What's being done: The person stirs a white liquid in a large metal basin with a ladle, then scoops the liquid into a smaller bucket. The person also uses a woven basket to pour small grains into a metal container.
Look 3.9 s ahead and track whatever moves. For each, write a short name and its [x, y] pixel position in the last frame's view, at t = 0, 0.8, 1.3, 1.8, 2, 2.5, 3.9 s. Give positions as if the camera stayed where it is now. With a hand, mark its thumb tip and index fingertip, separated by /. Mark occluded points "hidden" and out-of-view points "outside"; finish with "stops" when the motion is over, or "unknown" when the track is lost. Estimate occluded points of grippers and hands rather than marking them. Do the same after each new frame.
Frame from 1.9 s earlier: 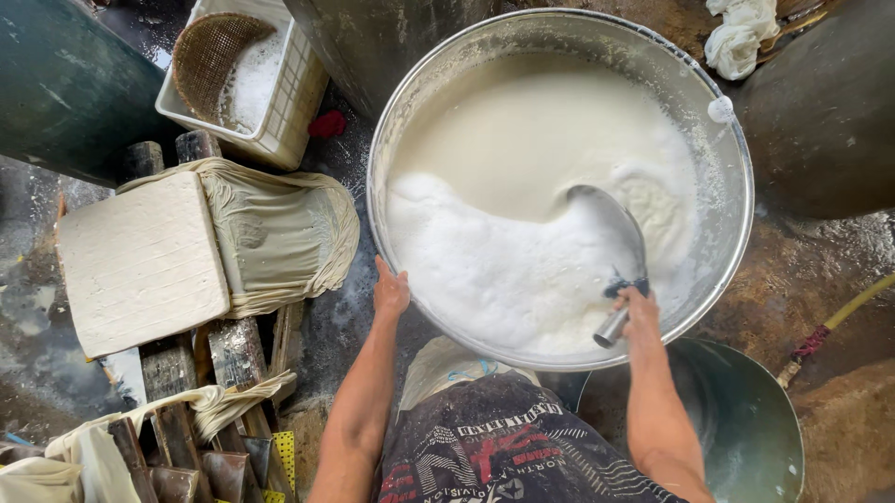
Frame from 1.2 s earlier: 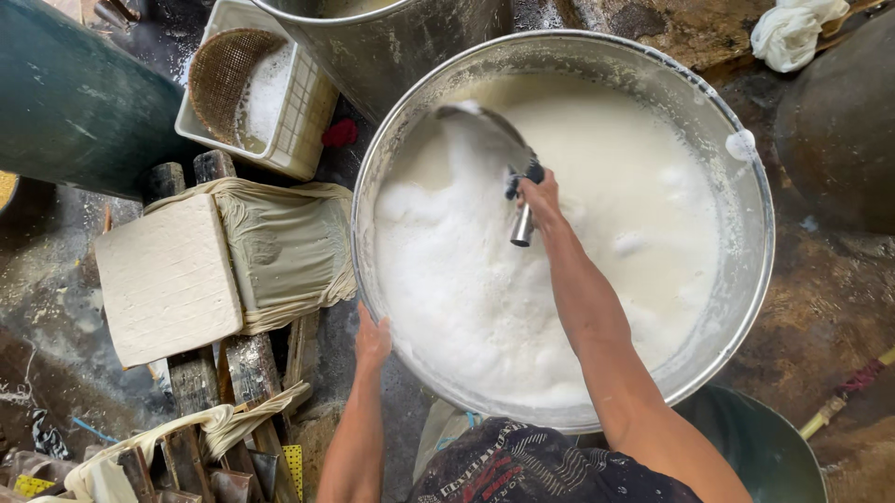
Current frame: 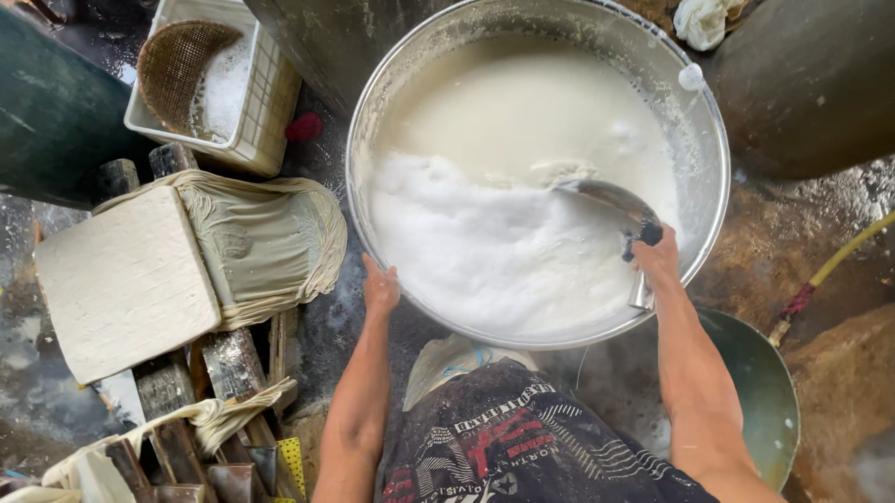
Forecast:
large metal ladle: [618, 212] [500, 112] [468, 146] [557, 184] [588, 208] [560, 269] outside
left hand: [396, 263]/[358, 248] [384, 278]/[353, 262] [383, 281]/[349, 264] [393, 263]/[366, 244] [398, 261]/[385, 253] [409, 259]/[407, 263] outside
right hand: [629, 237]/[655, 214] [514, 150]/[524, 143] [488, 158]/[491, 125] [570, 200]/[584, 170] [594, 225]/[615, 195] [569, 289]/[597, 261] outside

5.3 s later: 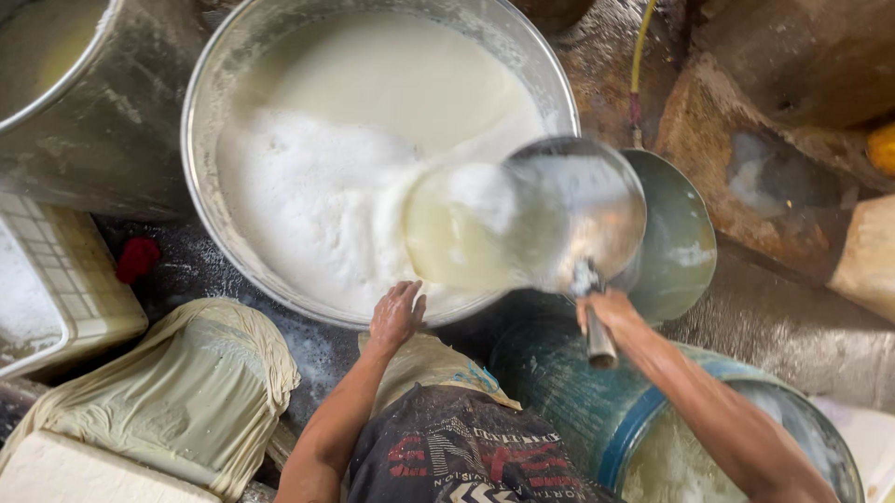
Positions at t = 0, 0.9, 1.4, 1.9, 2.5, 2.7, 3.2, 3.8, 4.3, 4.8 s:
large metal ladle: [576, 224] [755, 502] [714, 459] [695, 366] [577, 181] [683, 217] [770, 480] [710, 448] [691, 356] [580, 208]
left hand: [422, 297]/[417, 282] [640, 443]/[661, 438] [648, 421]/[675, 414] [521, 250]/[517, 236] [417, 191]/[431, 177] [451, 180]/[464, 178] [664, 423]/[685, 419] [659, 401]/[674, 387] [510, 235]/[509, 227] [445, 189]/[452, 184]
right hand: [585, 299]/[580, 305] outside [660, 489]/[658, 498] [673, 445]/[668, 457] [599, 265]/[596, 260] [647, 288]/[658, 277] outside [659, 468]/[655, 478] [673, 431]/[665, 437] [598, 278]/[595, 286]

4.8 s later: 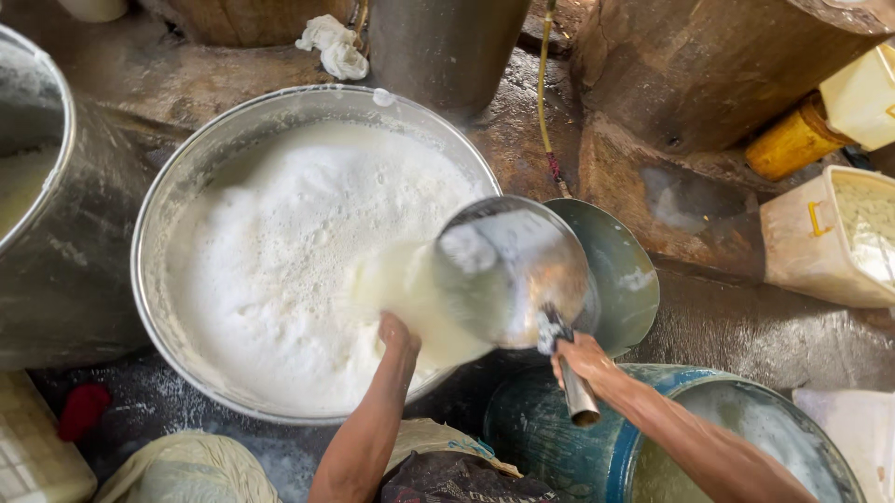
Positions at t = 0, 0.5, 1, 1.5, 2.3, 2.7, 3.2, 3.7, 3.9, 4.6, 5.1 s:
large metal ladle: [519, 279] [715, 366] outside [729, 491] [533, 305] [475, 209] [378, 154] [283, 183] [248, 207] [337, 236] [432, 203]
left hand: [384, 289]/[392, 282] [529, 298]/[531, 291] outside/[663, 488] [634, 451]/[652, 428] [271, 391]/[236, 380] [306, 404]/[276, 411] [324, 417]/[282, 433] [329, 438]/[289, 453] [329, 441]/[288, 458] [319, 404]/[272, 427] [319, 400]/[273, 421]
right hand: [554, 344]/[553, 353] [656, 412]/[667, 403] outside outside [553, 374]/[555, 388] [514, 263]/[518, 263] [401, 178]/[408, 171] [304, 192]/[307, 191] [274, 208]/[272, 191] [363, 236]/[341, 202] [456, 217]/[456, 202]

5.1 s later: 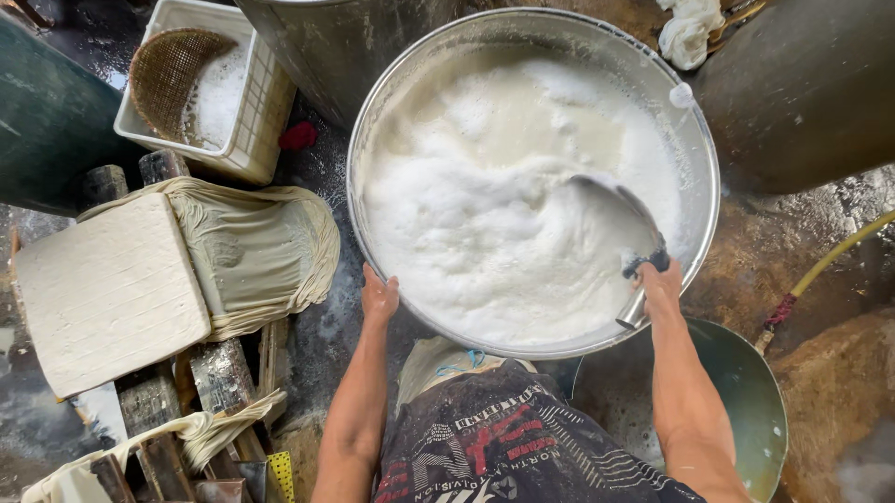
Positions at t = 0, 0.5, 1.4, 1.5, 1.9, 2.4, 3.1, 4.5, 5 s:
large metal ladle: [628, 226] [560, 157] [486, 164] [505, 171] [587, 202] [587, 213] [462, 113] [601, 230] [517, 160]
left hand: [396, 273]/[361, 254] [388, 284]/[353, 269] [387, 284]/[353, 265] [389, 280]/[354, 263] [395, 271]/[360, 254] [395, 276]/[362, 257] [382, 296]/[350, 282] [395, 272]/[362, 254] [386, 284]/[354, 268]
right hand: [635, 258]/[650, 246] [564, 197]/[564, 200] [504, 179]/[511, 144] [522, 185]/[530, 150] [607, 221]/[629, 190] [598, 251]/[608, 244] [482, 136]/[489, 121] [614, 267]/[637, 250] [532, 199]/[542, 193]

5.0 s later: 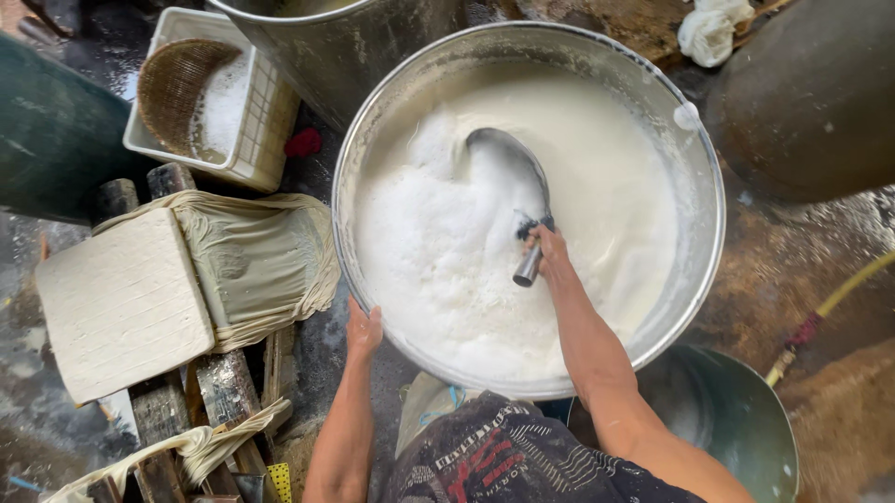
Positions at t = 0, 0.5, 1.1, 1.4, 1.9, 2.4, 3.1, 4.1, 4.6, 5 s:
large metal ladle: [510, 182] [429, 160] [518, 204] [584, 230] [572, 234] [464, 138] [485, 202] [554, 243] [468, 143] [439, 180]
right hand: [526, 222]/[538, 215] [458, 174]/[464, 150] [533, 222]/[546, 184] [602, 251]/[629, 217] [585, 275]/[600, 266] [492, 170]/[500, 160] [510, 217]/[515, 184] [562, 285]/[580, 277] [491, 173]/[501, 166] [463, 195]/[467, 158]

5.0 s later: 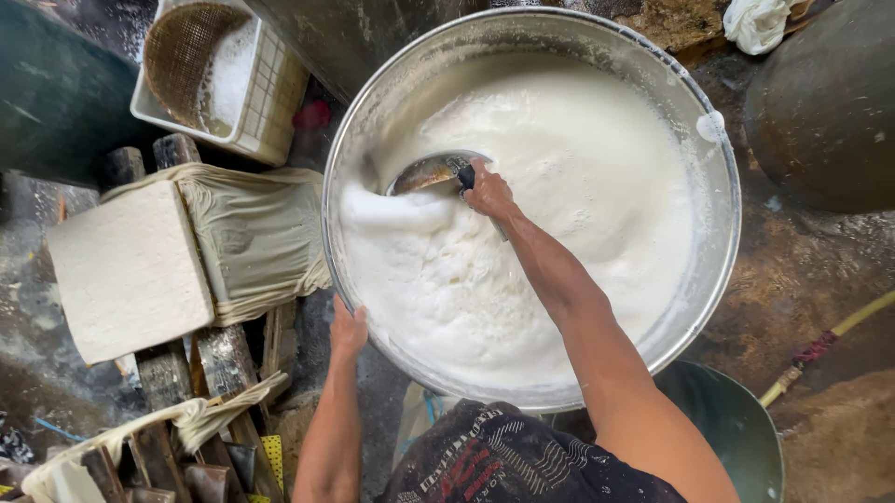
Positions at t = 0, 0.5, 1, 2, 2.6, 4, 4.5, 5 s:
large metal ladle: [438, 175] [526, 217] [598, 281] [439, 145] [501, 211] outside outside outside
left hand: [364, 305]/[333, 289] [370, 294]/[346, 273] [376, 289]/[344, 269] [363, 303]/[335, 282] [370, 296]/[352, 274] [448, 495]/[474, 488] outside outside
right hand: [462, 191]/[469, 152] [542, 238]/[558, 196] [602, 317]/[632, 302] [461, 169]/[475, 140] [518, 230]/[530, 195] outside outside outside

